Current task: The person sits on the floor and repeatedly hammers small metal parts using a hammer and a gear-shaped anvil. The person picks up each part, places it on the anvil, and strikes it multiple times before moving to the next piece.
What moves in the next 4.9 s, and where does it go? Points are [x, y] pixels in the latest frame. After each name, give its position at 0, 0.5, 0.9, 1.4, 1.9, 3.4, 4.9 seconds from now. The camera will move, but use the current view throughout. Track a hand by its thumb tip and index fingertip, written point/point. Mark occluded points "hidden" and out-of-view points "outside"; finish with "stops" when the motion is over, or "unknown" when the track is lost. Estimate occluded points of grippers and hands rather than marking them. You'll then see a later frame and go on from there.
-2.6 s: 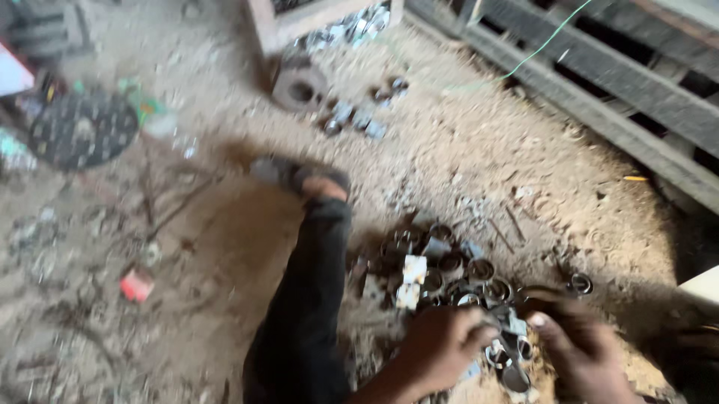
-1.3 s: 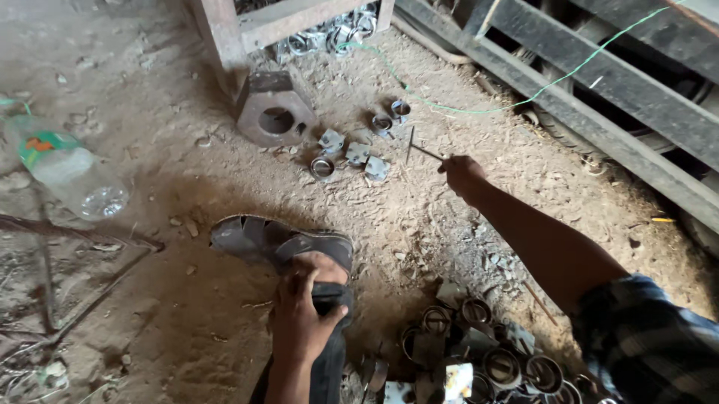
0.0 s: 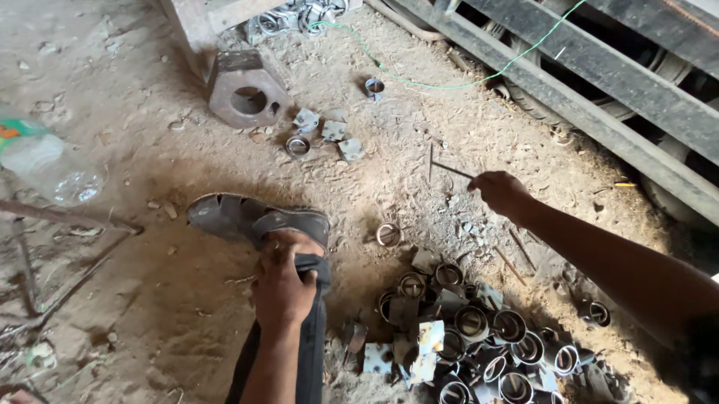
T-shaped metal rod: [447, 168] [406, 119] [400, 89] [446, 180] [321, 94] hidden hidden
metal ring part with square plate: [351, 148] [351, 148] [351, 148] [351, 148] [351, 148] [364, 211] [332, 237]
metal ring part with square plate: [374, 88] [374, 88] [380, 73] [400, 239] stops
metal ring part with square plate: [298, 146] [298, 146] [298, 146] [298, 146] [298, 146] [343, 200] hidden
metal ring part with square plate: [306, 119] [306, 119] [306, 119] [306, 119] [306, 119] [385, 167] [364, 219]
left hand: [313, 274]/[293, 246] [324, 290]/[292, 245] [320, 292]/[301, 237] [323, 281]/[307, 247] [317, 282]/[296, 240] [321, 282]/[305, 247] [343, 246]/[334, 227]
right hand: [481, 189]/[470, 194] [425, 136]/[418, 143] [405, 109]/[401, 105] [474, 198]/[469, 200] [347, 106]/[348, 108] [394, 187]/[381, 183] outside

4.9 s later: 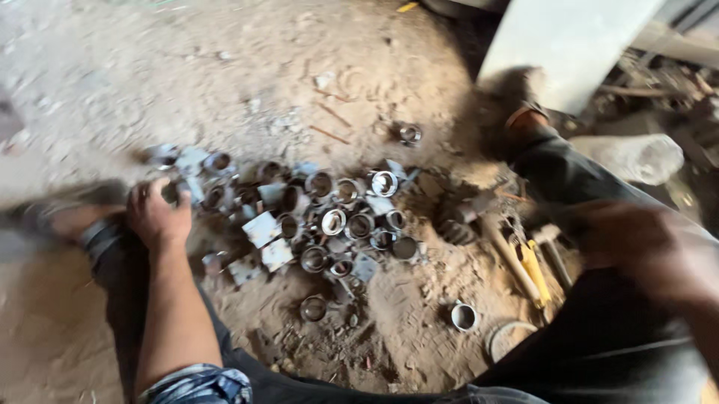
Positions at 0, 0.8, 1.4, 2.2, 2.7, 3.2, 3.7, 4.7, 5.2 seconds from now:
wooden-handled hammer: [492, 230] [492, 230] [492, 230] [471, 211] [537, 160] [532, 190] [530, 189] [512, 193] [511, 203]
metal ring part with square plate: [171, 193] [164, 186] [223, 183] [426, 200] [435, 213] [443, 214] [439, 215] stops
left hand: [185, 196]/[163, 184] [187, 194]/[170, 185] [234, 186]/[217, 168] [435, 211]/[430, 189] [439, 224]/[447, 214] [435, 224]/[446, 210] [435, 215]/[432, 220] [424, 210]/[428, 218] [435, 217]/[431, 219]
right hand: [569, 249]/[558, 206] [520, 107]/[517, 90] [534, 196]/[520, 180] [479, 229]/[484, 228] [531, 183]/[526, 197] [518, 206]/[518, 217] [520, 203]/[518, 224] [514, 207]/[510, 233] [508, 214]/[505, 230]

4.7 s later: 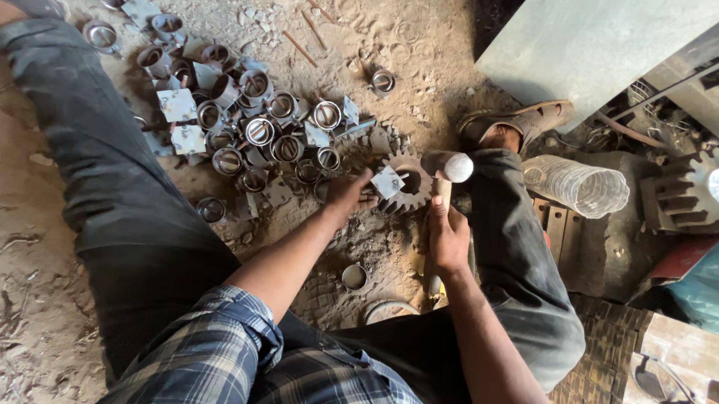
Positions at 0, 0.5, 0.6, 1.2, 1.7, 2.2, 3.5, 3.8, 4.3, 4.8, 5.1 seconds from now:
wooden-handled hammer: [444, 185] [437, 193] [415, 194] [410, 190] [406, 186] [411, 184] [409, 188] [411, 186] stops
left hand: [368, 172]/[370, 183] [376, 185]/[373, 186] [375, 187]/[372, 186] [373, 191]/[372, 189] [375, 190]/[371, 184] [377, 193]/[374, 192] [378, 193]/[371, 190] [381, 198]/[378, 201] [378, 192]/[375, 194] [378, 191]/[373, 186] [385, 195]/[380, 194]
right hand: [439, 200]/[427, 224] [430, 203]/[423, 219] [411, 207]/[409, 229] [409, 201]/[407, 229] [403, 196]/[406, 226] [407, 193]/[406, 226] [405, 200]/[411, 227] [408, 200]/[406, 225] [404, 204]/[409, 225] [411, 199]/[414, 216] [403, 201]/[412, 218]

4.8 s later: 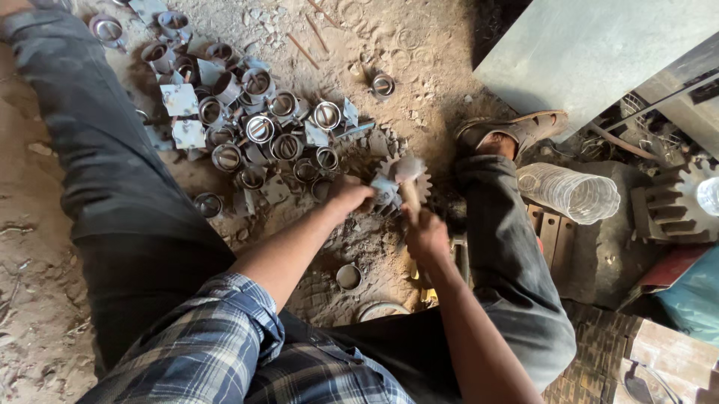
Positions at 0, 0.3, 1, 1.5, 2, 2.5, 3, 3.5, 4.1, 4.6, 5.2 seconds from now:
wooden-handled hammer: [409, 189] [406, 186] [416, 188] [431, 185] [408, 186] [439, 177] [440, 174] [403, 187] [436, 176] [428, 174] [404, 179]
right hand: [410, 202]/[412, 219] [402, 203]/[410, 221] [416, 203]/[412, 215] [421, 205]/[418, 213] [405, 204]/[409, 226] [425, 194]/[422, 207] [427, 198]/[421, 209] [400, 210]/[407, 226] [426, 200]/[423, 214] [420, 203]/[417, 213] [399, 204]/[407, 220]

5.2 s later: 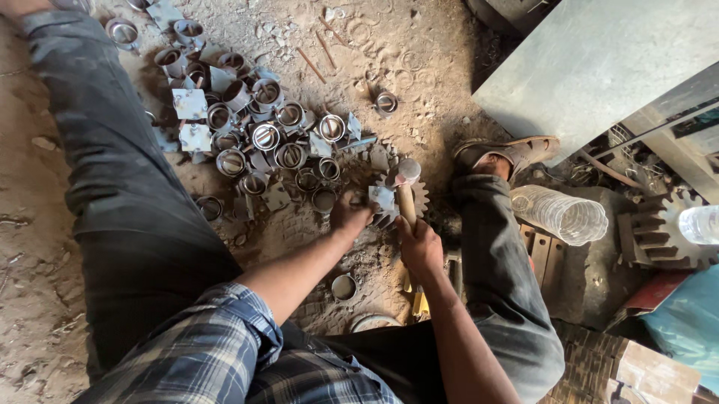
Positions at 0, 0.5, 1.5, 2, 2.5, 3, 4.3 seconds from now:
wooden-handled hammer: [404, 192] [432, 181] [403, 195] [404, 202] [404, 206] [404, 205] [399, 215]
metal ring part with square plate: [381, 199] [381, 198] [379, 204] [362, 161] [393, 87] stops
left hand: [376, 206]/[362, 196] [374, 202]/[369, 196] [372, 206]/[367, 203] [362, 159]/[359, 160] [356, 146]/[352, 145] [341, 180]/[336, 174] [225, 74]/[229, 65]
right hand: [398, 216]/[405, 232] [417, 210]/[413, 215] [401, 227]/[405, 244] [404, 236]/[405, 225] [398, 234]/[413, 244] [398, 231]/[407, 246] [402, 253]/[394, 242]

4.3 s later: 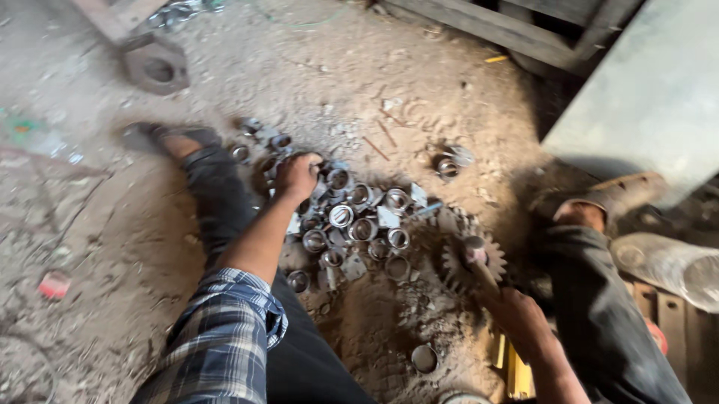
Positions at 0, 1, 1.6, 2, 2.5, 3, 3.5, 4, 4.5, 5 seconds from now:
wooden-handled hammer: [481, 269] [480, 264] [478, 262] [481, 258] [480, 249] [521, 238] [479, 252] [477, 252] [477, 253] [488, 245]
metal ring part with square plate: hidden [281, 204] [390, 237] [442, 249] [444, 242] [456, 247] [454, 250] [456, 256] [456, 255] [455, 250]
left hand: [316, 168]/[319, 160] [280, 199]/[272, 196] [377, 230]/[375, 227] [430, 249]/[429, 245] [432, 247]/[435, 245] [447, 250]/[447, 248] [446, 252]/[441, 254] [448, 255]/[446, 257] stops
right hand: [490, 311]/[480, 299] [487, 297]/[498, 291] [475, 288]/[479, 295] [478, 280]/[480, 295] [476, 276]/[482, 281] [501, 263]/[506, 273] [473, 272]/[478, 286] [469, 273]/[479, 290] [469, 271]/[479, 286] [480, 262]/[482, 278]

